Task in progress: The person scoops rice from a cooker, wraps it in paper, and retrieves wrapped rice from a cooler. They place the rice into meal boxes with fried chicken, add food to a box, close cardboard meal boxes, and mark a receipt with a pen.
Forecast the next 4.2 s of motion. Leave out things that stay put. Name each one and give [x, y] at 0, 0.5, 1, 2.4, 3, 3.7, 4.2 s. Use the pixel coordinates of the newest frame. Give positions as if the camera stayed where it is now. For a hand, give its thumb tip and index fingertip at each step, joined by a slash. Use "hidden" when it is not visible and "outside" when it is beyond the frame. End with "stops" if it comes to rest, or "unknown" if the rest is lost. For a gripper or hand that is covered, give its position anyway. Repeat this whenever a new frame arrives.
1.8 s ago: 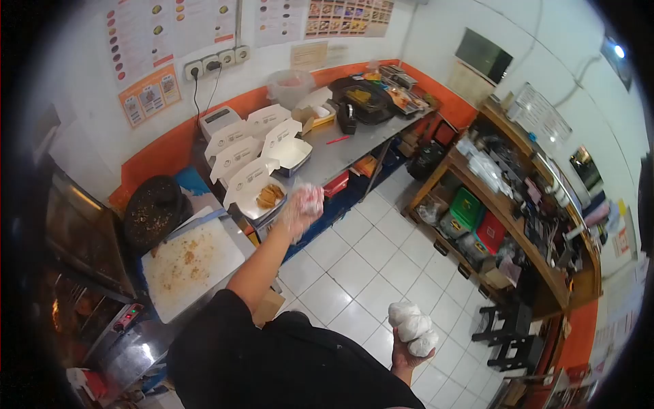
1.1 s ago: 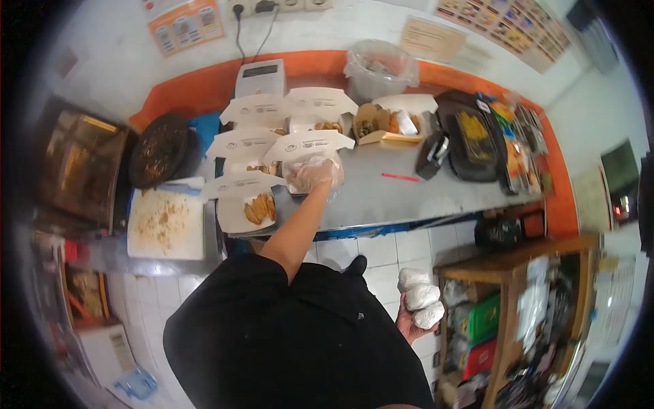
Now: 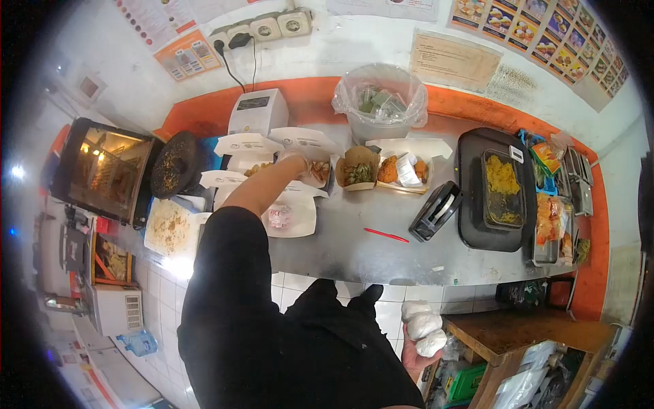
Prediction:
rice portion in plain white paper: [416, 311] [408, 301] [373, 269] [220, 235] stops
rice portion in plain white paper: [423, 325] [418, 316] [391, 284] hidden hidden [227, 208] [227, 208]
rice portion in plain white paper: [430, 343] [426, 332] [408, 297] [195, 190] [215, 204] [231, 161] [235, 170]
left hand: [318, 176]/[320, 164] [301, 171]/[302, 163] [356, 252]/[364, 220] [216, 235]/[209, 233] [217, 237]/[211, 233] [219, 236]/[210, 228] [220, 236]/[210, 227]
right hand: [442, 350]/[439, 320] [437, 340]/[433, 308] [429, 301]/[401, 265] [192, 187]/[197, 181] [217, 214]/[213, 209] [230, 168]/[234, 148] [237, 173]/[238, 166]

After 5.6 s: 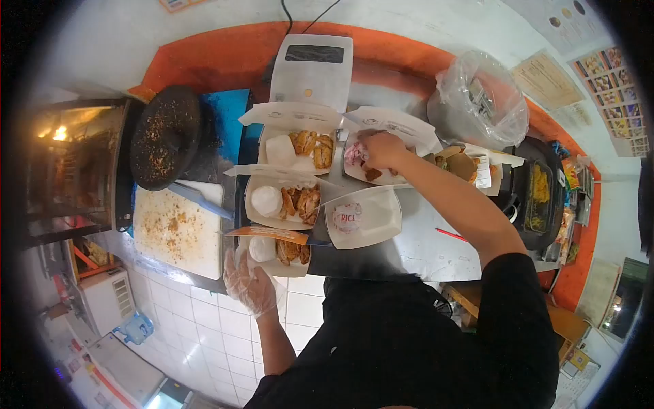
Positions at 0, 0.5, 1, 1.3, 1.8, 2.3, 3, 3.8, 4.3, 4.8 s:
rice portion in pink-printed wrapper: [357, 153] [444, 155] [494, 252] [489, 258] [454, 174] [357, 157] [369, 159] [369, 159] hidden hidden
left hand: [254, 270]/[247, 252] [350, 219]/[363, 195] [378, 166]/[372, 162] [382, 171]/[376, 170] [415, 148]/[403, 146] [346, 282]/[347, 272] [449, 320]/[445, 275] [449, 317]/[405, 318] [306, 363]/[286, 341] [218, 350]/[216, 332]
right hand: [362, 166]/[365, 147] [462, 156]/[436, 134] [508, 263]/[493, 236] [501, 257]/[486, 242] [460, 170]/[447, 166] [346, 147]/[351, 148] [443, 281]/[446, 259] [440, 340]/[441, 332] [379, 257]/[376, 246] [332, 230]/[345, 205]

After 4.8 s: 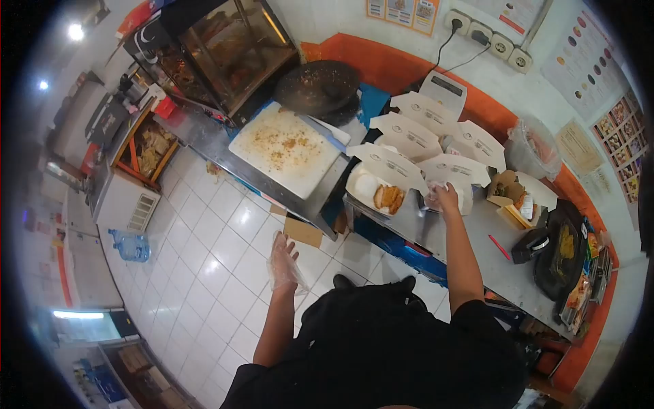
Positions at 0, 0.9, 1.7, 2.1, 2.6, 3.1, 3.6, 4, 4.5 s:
long paper receipt: hidden hidden [145, 45] [145, 45] [145, 45] [145, 45] [145, 50] [156, 88] [374, 279]
left hand: [281, 237]/[279, 231] [261, 200]/[292, 195] [206, 158]/[219, 152] [203, 141]/[214, 133] [165, 75]/[165, 79] [173, 76]/[173, 78] [133, 46]/[138, 42] [156, 90]/[161, 81] [373, 283]/[380, 278]
right hand: [426, 191]/[436, 183] [302, 196]/[302, 195] [246, 121]/[249, 122] [252, 133]/[250, 129] [271, 117]/[273, 116] [276, 107]/[279, 104] [266, 119]/[266, 116] [262, 158]/[265, 154] [346, 297]/[362, 285]

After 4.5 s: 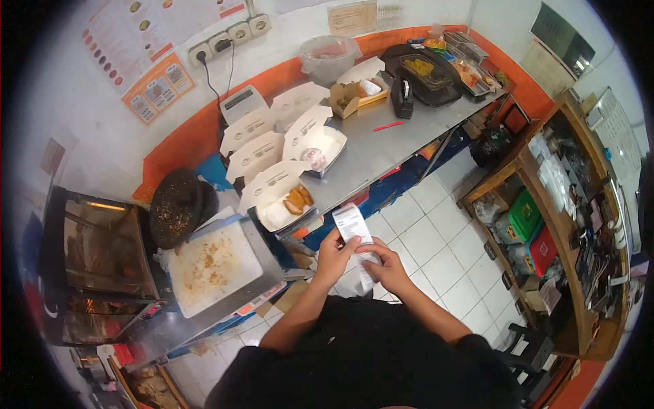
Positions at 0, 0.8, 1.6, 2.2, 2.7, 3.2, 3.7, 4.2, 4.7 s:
open meal box with only wrapped rice: [321, 150] [320, 144] [327, 139] stops
long paper receipt: [357, 237] [358, 160] [355, 147] stops
left hand: [359, 238]/[357, 231] [335, 157]/[335, 151] [337, 151]/[338, 145] [335, 108]/[334, 100] unknown
right hand: [362, 269]/[357, 249] [356, 162]/[352, 145] [362, 155]/[356, 144] [397, 129]/[394, 124] unknown

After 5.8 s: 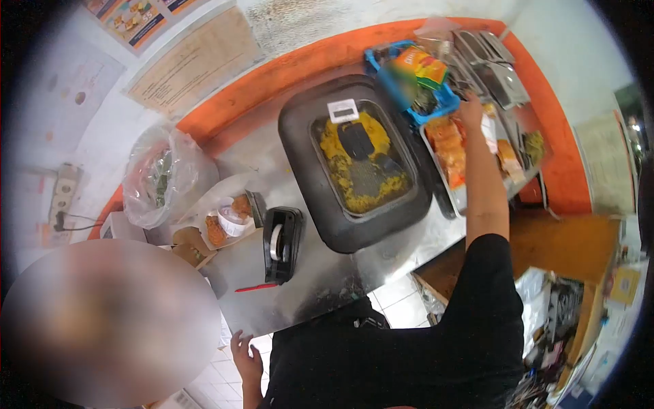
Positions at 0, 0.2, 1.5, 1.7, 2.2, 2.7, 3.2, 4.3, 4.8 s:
red pen: [256, 287] [256, 287] [256, 287] [256, 287] [256, 287] [247, 298] [226, 327] [233, 282] [233, 282]
small dark sauce packet: hidden hidden [367, 204] [230, 341] [174, 334] [174, 334] [174, 334] hidden hidden
left hand: [251, 348]/[251, 337] [255, 362]/[253, 351] [217, 358]/[212, 353] [182, 361]/[177, 358] [180, 365]/[175, 360] [218, 350]/[215, 341] [221, 348]/[217, 340] [165, 357]/[160, 354] [165, 348]/[164, 344]
right hand: [460, 101]/[462, 93] [457, 87]/[458, 79] [365, 230]/[356, 210] [221, 361]/[215, 355] [213, 328]/[216, 326] [242, 299]/[245, 303] [219, 330]/[217, 326] [185, 351]/[181, 348] [181, 349]/[179, 343]

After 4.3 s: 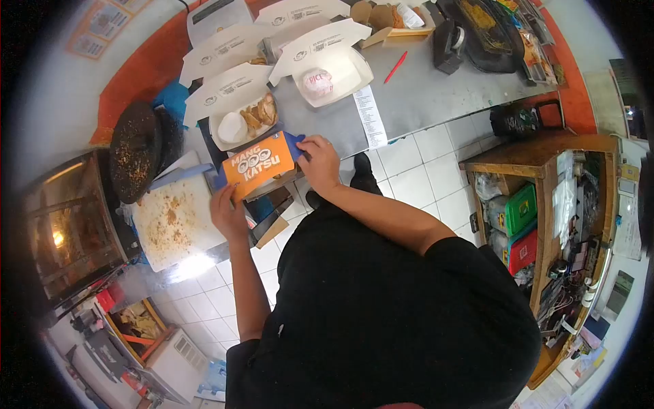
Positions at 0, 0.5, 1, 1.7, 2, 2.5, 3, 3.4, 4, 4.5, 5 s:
orange and blue Mang Katsu meal box: [260, 168] [258, 167] [259, 171] [261, 169] [263, 169] [264, 168] [265, 165] [270, 170] [392, 109] [430, 86] [464, 102]
left hand: [236, 194]/[230, 186] [238, 182]/[232, 179] [231, 183]/[230, 185] [242, 194]/[225, 178] [254, 203]/[233, 178] [257, 206]/[244, 188] [273, 185]/[257, 152] [284, 191]/[263, 154] [411, 126]/[394, 82] [450, 95]/[427, 56] [463, 48]/[457, 23]
right hand: [304, 155]/[302, 146] [290, 158]/[288, 149] [287, 154]/[289, 149] [290, 174]/[276, 146] [289, 185]/[278, 150] [295, 179]/[281, 160] [345, 132]/[340, 122] [461, 51]/[465, 53] [447, 79]/[447, 80] [449, 91]/[460, 96] [479, 98]/[489, 103]

